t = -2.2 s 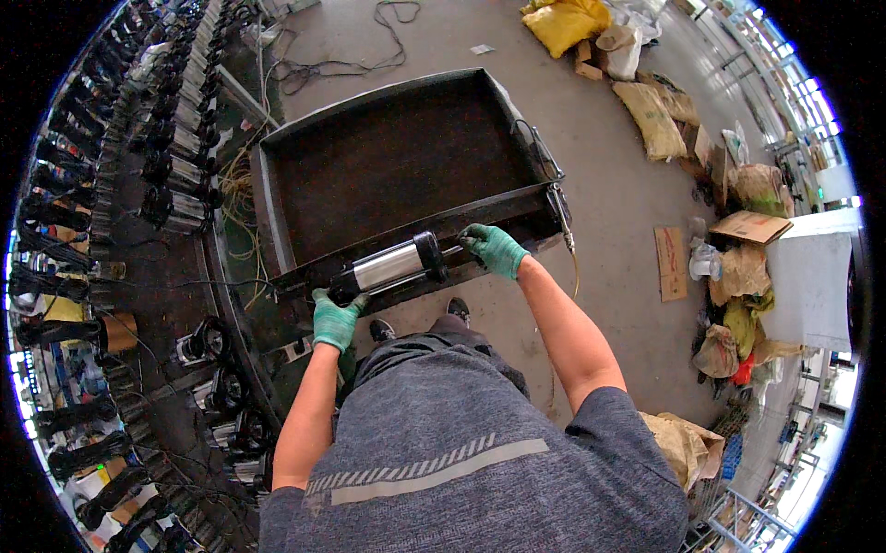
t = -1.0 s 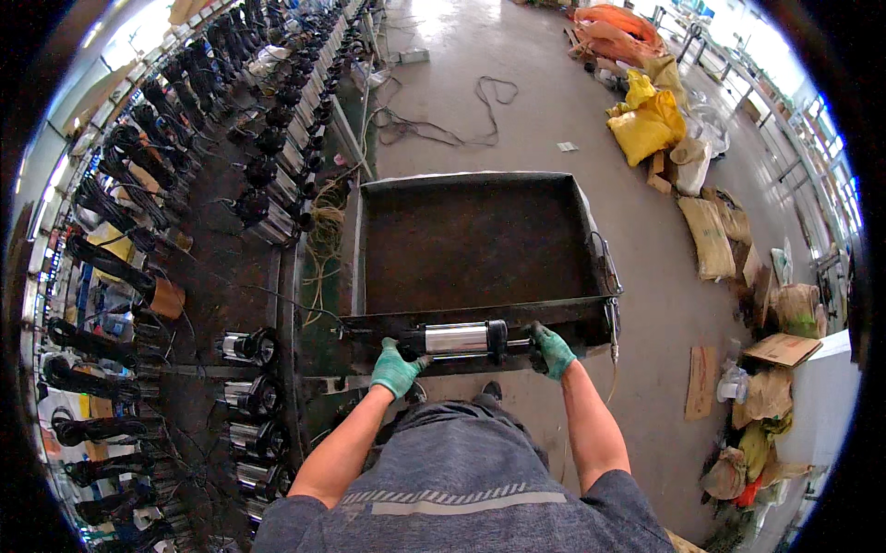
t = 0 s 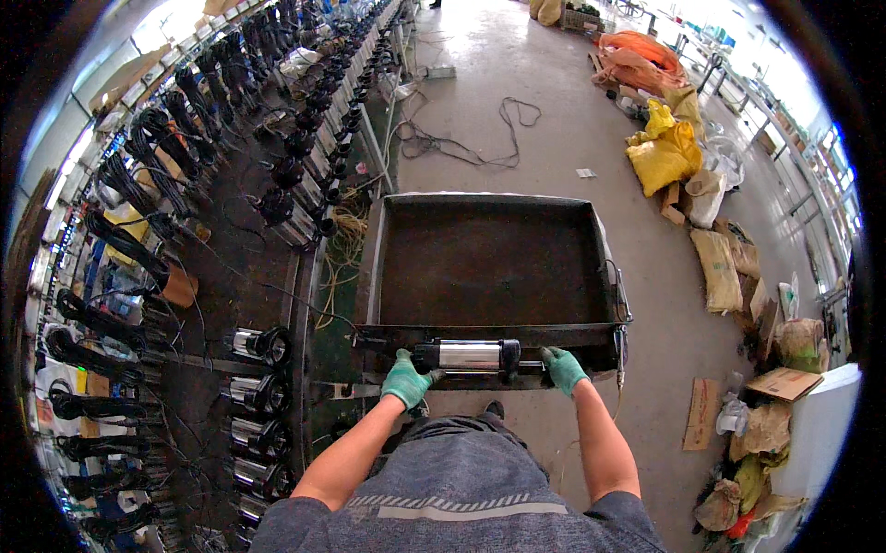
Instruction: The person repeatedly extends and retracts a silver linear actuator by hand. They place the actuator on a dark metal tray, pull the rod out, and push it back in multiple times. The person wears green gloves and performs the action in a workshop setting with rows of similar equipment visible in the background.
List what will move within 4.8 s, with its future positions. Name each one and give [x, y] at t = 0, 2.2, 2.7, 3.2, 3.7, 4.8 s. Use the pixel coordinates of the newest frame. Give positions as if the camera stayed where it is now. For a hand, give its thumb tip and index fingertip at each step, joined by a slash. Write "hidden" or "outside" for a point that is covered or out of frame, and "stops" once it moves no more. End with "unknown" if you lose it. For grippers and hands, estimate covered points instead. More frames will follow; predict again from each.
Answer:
metal air tool with yellow hose: [622, 355] [622, 355] [624, 326] [563, 388] [560, 391] [616, 347]
right hand: [539, 356]/[537, 357] [595, 354]/[600, 353] [608, 324]/[617, 320] [554, 350]/[547, 354] [551, 351]/[544, 357] [610, 321]/[616, 316]

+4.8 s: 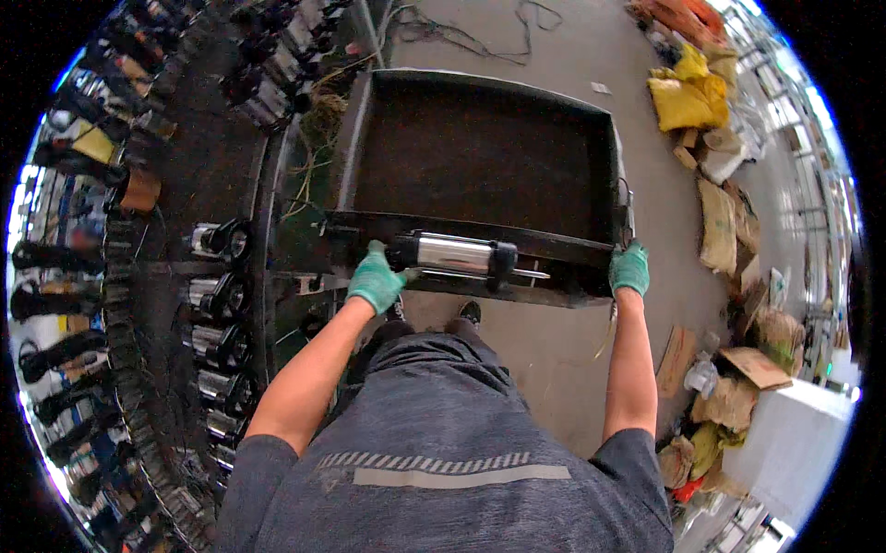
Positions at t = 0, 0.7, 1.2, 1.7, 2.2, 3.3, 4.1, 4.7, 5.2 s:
metal T-handle rod fitting: [339, 231] [336, 227] [347, 225] [363, 245] [372, 249] stops
left hand: [416, 273]/[383, 247] [320, 233]/[329, 211] [337, 224]/[343, 211] [352, 235]/[355, 234] [359, 234]/[370, 241] [359, 237]/[373, 238] [368, 247]/[363, 258] [369, 237]/[361, 249] [365, 261]/[367, 246]
right hand: [614, 245]/[621, 242] [488, 223]/[496, 221] [493, 222]/[500, 219] [494, 223]/[501, 222] [494, 223]/[501, 223] [491, 225]/[499, 227] stops

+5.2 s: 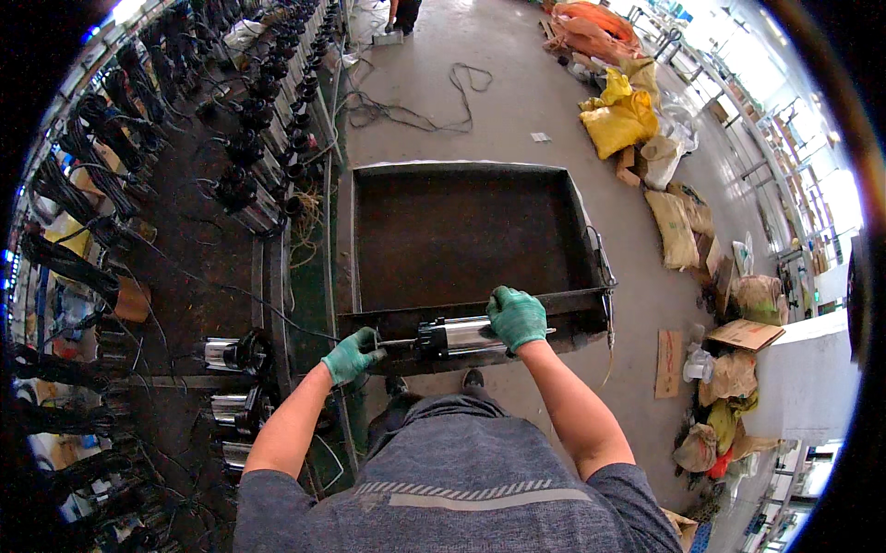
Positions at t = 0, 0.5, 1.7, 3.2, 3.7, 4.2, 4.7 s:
metal air tool with yellow hose: [609, 317] [609, 317] [609, 317] [470, 311] [363, 392] [353, 380] [354, 377]
left hand: [385, 356]/[382, 341] [383, 354]/[373, 343] [377, 333]/[379, 346] [445, 326]/[442, 305] [330, 335]/[340, 344] [352, 330]/[357, 342] [359, 333]/[364, 345]
right hand: [492, 300]/[499, 301] [491, 300]/[499, 301] [489, 299]/[495, 299] [470, 365]/[464, 354] [499, 323]/[497, 309] [496, 311]/[496, 305] [498, 311]/[500, 307]

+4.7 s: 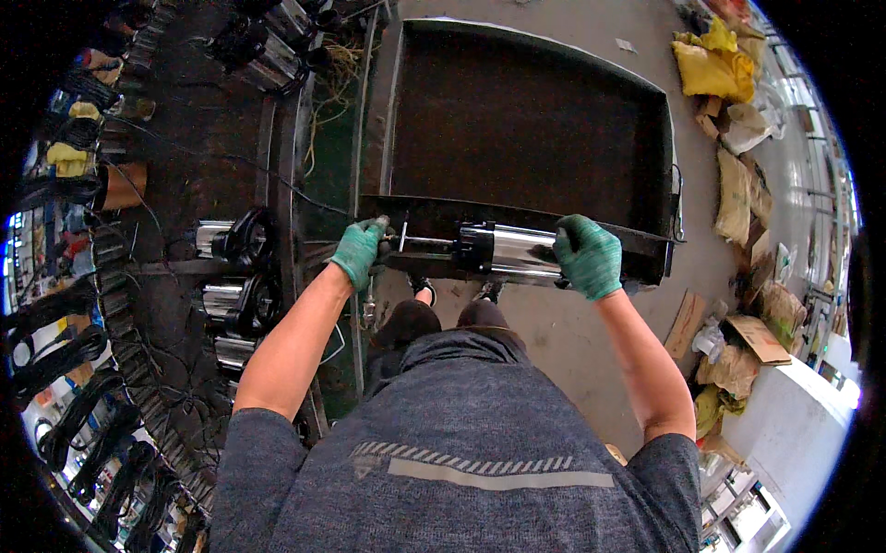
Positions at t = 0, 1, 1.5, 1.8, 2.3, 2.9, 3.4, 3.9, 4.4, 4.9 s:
silver cylindrical actuator with black ends: [521, 253] [520, 252] [522, 249] [522, 249] [522, 249] [547, 247] [573, 168] [532, 159] [516, 159] [516, 159]
metal air tool with yellow hose: [371, 281] [376, 281] [614, 285] [663, 290] [666, 269] [671, 254] stops
metal T-handle rod fitting: [418, 241] [418, 241] [418, 241] [418, 241] [418, 241] [438, 238] [489, 144] [469, 148] [450, 149] [450, 149]
black power cable: [305, 195] [305, 195] [309, 208] [311, 215] [316, 227] [335, 231] [340, 173] stops
left hand: [385, 216]/[388, 231] [355, 204]/[367, 214] [619, 240]/[617, 230] [483, 218]/[488, 212] [335, 239]/[330, 226] [332, 237]/[327, 228] [425, 196]/[427, 182] [428, 163]/[416, 164] [419, 163]/[409, 174] [412, 161]/[400, 171]
right hand: [560, 232]/[564, 227] [561, 240]/[565, 231] [600, 310]/[609, 296] [652, 306]/[657, 306] [656, 276]/[665, 268] [594, 244]/[597, 239] [608, 168]/[612, 159] [563, 157]/[568, 143] [588, 167]/[592, 150] [639, 198]/[640, 202]

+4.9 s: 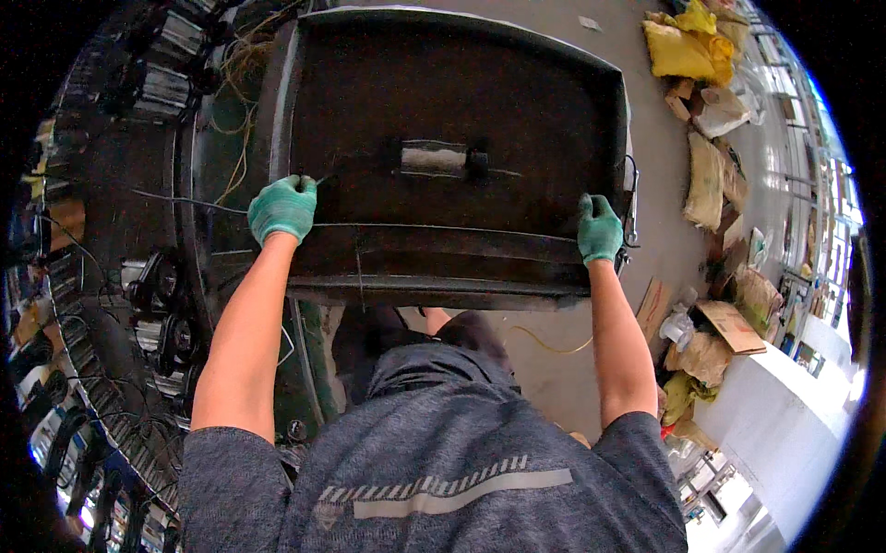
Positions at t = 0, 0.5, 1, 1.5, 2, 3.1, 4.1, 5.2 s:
silver cylindrical actuator with black ends: [433, 159] [433, 159] [433, 159] [433, 159] [433, 159] [433, 159] [433, 159] [457, 164]
black power cable: [228, 209] [224, 207] [222, 207] [222, 207] hidden [221, 207] [218, 207] [277, 153]

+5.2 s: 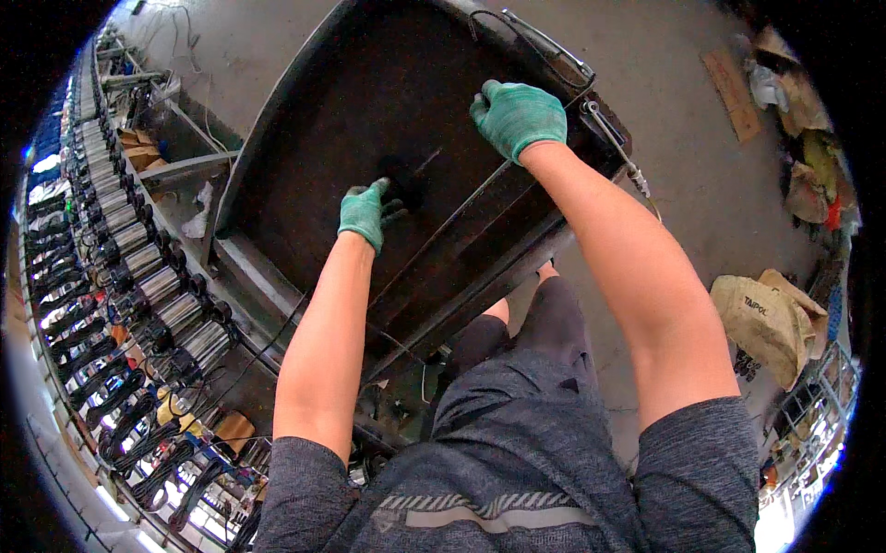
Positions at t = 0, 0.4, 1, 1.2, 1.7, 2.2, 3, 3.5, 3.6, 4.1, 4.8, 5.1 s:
silver cylindrical actuator with black ends: [397, 187] [388, 213] [394, 221] [393, 221] [364, 242] [346, 314] [425, 316] [426, 311] [429, 306] stops
metal T-handle rod fitting: hidden hidden hidden hidden hidden hidden [372, 374] [387, 332] [388, 328] [396, 319] [394, 318] [389, 329]
left hand: [385, 179]/[379, 181] [376, 218]/[365, 225] [376, 238]/[364, 248] [374, 238]/[363, 248] [327, 271]/[317, 284] [321, 356]/[315, 379] [487, 325]/[462, 315] [383, 380]/[362, 364] [381, 374]/[365, 360] [365, 346]/[366, 338] [364, 343]/[375, 336] [379, 365]/[365, 354]
right hand: [480, 100]/[492, 101] [480, 100]/[491, 100] [480, 99]/[493, 101] [481, 98]/[492, 101] [473, 100]/[491, 97] [367, 278]/[382, 267] [490, 223]/[491, 219] [429, 295]/[422, 273] [438, 292]/[428, 277] [443, 280]/[440, 267] stops

